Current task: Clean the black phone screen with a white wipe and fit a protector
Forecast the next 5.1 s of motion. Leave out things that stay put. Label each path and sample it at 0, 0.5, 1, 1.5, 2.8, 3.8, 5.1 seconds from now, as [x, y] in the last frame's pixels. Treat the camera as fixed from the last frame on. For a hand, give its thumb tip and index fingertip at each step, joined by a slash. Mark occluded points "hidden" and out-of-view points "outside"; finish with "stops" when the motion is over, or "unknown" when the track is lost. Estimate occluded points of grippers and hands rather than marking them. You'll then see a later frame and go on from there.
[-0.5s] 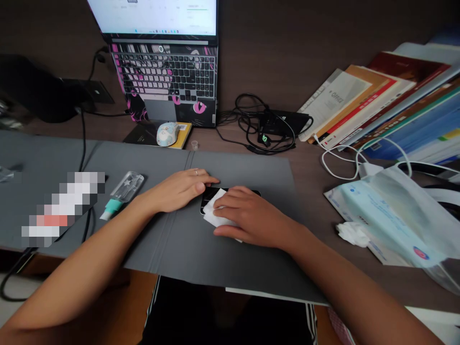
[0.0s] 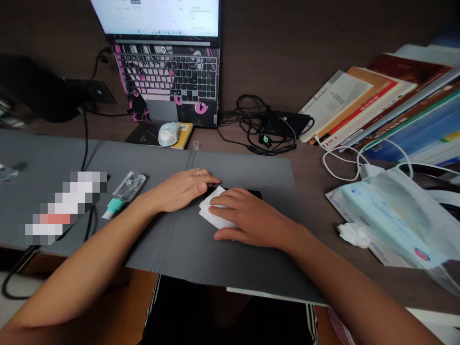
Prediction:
folded white wipe: [215, 208] [213, 207] [214, 207] [211, 209] [233, 200] [231, 204] [227, 210]
right hand: [215, 237]/[211, 214] [213, 238]/[209, 211] [213, 239]/[209, 212] [212, 243]/[205, 212] [227, 208]/[225, 204] [223, 213]/[224, 205] [216, 217]/[221, 206]

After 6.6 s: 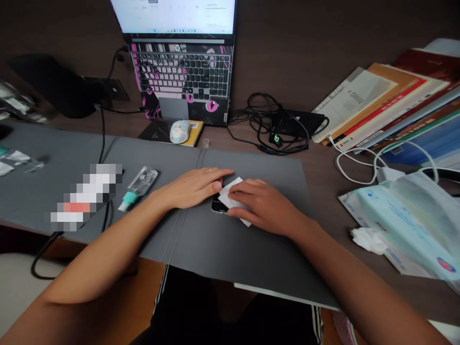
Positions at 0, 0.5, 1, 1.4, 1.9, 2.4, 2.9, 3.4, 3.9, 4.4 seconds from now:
folded white wipe: [234, 199] [250, 201] [267, 209] [261, 221] [230, 217] [212, 207] [213, 203] [220, 198] [252, 202] [270, 209]
left hand: [221, 185]/[233, 172] [217, 181]/[232, 174] [219, 176]/[231, 176] [224, 184]/[222, 192] [213, 185]/[227, 187] [216, 180]/[226, 187] [213, 176]/[223, 189] stops
right hand: [228, 211]/[228, 200] [240, 210]/[246, 207] [265, 224]/[259, 209] [256, 240]/[254, 223] [224, 241]/[226, 220] [209, 231]/[213, 212] [209, 219]/[215, 202] [217, 210]/[220, 196] [258, 209]/[246, 199] [273, 217]/[260, 208]

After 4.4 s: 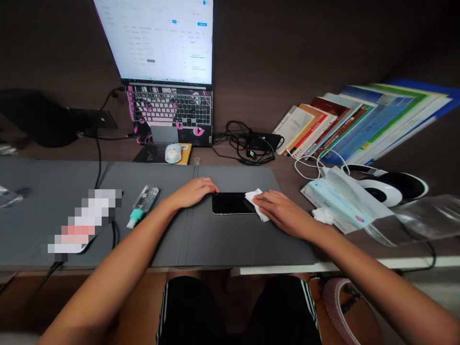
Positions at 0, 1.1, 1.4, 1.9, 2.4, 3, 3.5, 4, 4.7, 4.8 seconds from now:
folded white wipe: [257, 203] [224, 192] [237, 172] stops
left hand: [213, 185]/[219, 194] [214, 180]/[218, 192] [216, 180]/[218, 190] [216, 176]/[219, 187] [216, 174]/[221, 184] [217, 174]/[222, 184] [218, 175]/[221, 185] [215, 170]/[222, 183] [223, 188]/[221, 169] [218, 185]/[215, 164]
right hand: [260, 210]/[249, 206] [229, 193]/[222, 196] [237, 183]/[231, 175] [216, 218]/[214, 189] [212, 219]/[213, 195] [212, 217]/[213, 195] [213, 214]/[212, 193] [221, 209]/[215, 182] [250, 163]/[243, 144] [250, 162]/[245, 148]

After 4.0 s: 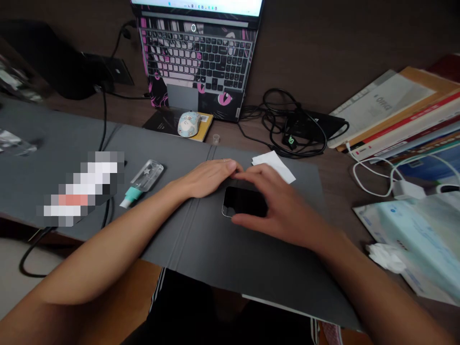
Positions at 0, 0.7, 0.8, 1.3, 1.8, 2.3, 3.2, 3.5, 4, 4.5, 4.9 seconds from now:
folded white wipe: [275, 167] [275, 167] [275, 167] [270, 174] [278, 217] [260, 207] [230, 210] [248, 224] [284, 225] [259, 203] [234, 201]
clear screen protector with black border: hidden [261, 167] [248, 164] [247, 161] [252, 170] stops
left hand: [237, 160]/[243, 176] [243, 185]/[246, 157] [237, 179]/[238, 149] [232, 171]/[226, 149] [234, 177]/[234, 157] [233, 168]/[234, 162] [238, 181]/[238, 186] [238, 184]/[238, 189] [243, 190]/[244, 192] [243, 182]/[245, 186] [233, 168]/[242, 178]
right hand: [235, 219]/[233, 178] [300, 160]/[291, 124] [297, 157]/[291, 132] [269, 173]/[267, 176] [264, 255]/[269, 205] [231, 257]/[255, 195] [205, 278]/[224, 203] [228, 282]/[241, 216] [268, 262]/[278, 212] [232, 242]/[252, 191] [201, 254]/[229, 191]

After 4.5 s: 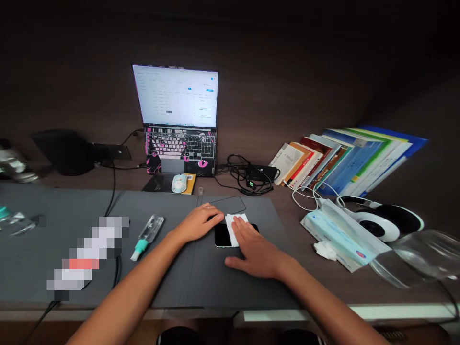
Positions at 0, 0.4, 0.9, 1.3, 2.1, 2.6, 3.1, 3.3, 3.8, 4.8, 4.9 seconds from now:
folded white wipe: [236, 229] [220, 232] [220, 242] [246, 246] [244, 231] [219, 235] [240, 248] [254, 244] [241, 230] [239, 244] [250, 245]
left hand: [223, 216]/[226, 220] [215, 208]/[222, 214] [214, 208]/[220, 215] [215, 208]/[219, 215] stops
right hand: [224, 263]/[231, 223] [203, 278]/[215, 226] [212, 293]/[214, 239] [239, 284]/[239, 241] [232, 265]/[239, 224] [206, 285]/[213, 229] [234, 287]/[232, 241] [250, 276]/[247, 237] [229, 264]/[236, 224] [232, 283]/[232, 240] [242, 277]/[241, 238]

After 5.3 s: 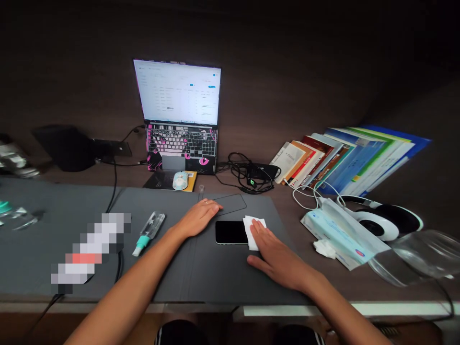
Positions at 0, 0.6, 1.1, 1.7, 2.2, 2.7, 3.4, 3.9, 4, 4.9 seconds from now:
folded white wipe: [255, 232] [227, 225] [221, 238] [260, 243] [249, 226] [219, 230] [240, 248] [253, 235] [255, 233] [217, 238]
right hand: [247, 258]/[250, 227] [211, 261]/[221, 220] [207, 292]/[215, 235] [254, 273]/[251, 236] [237, 256]/[241, 220] [202, 274]/[213, 224] [230, 294]/[231, 243] unknown

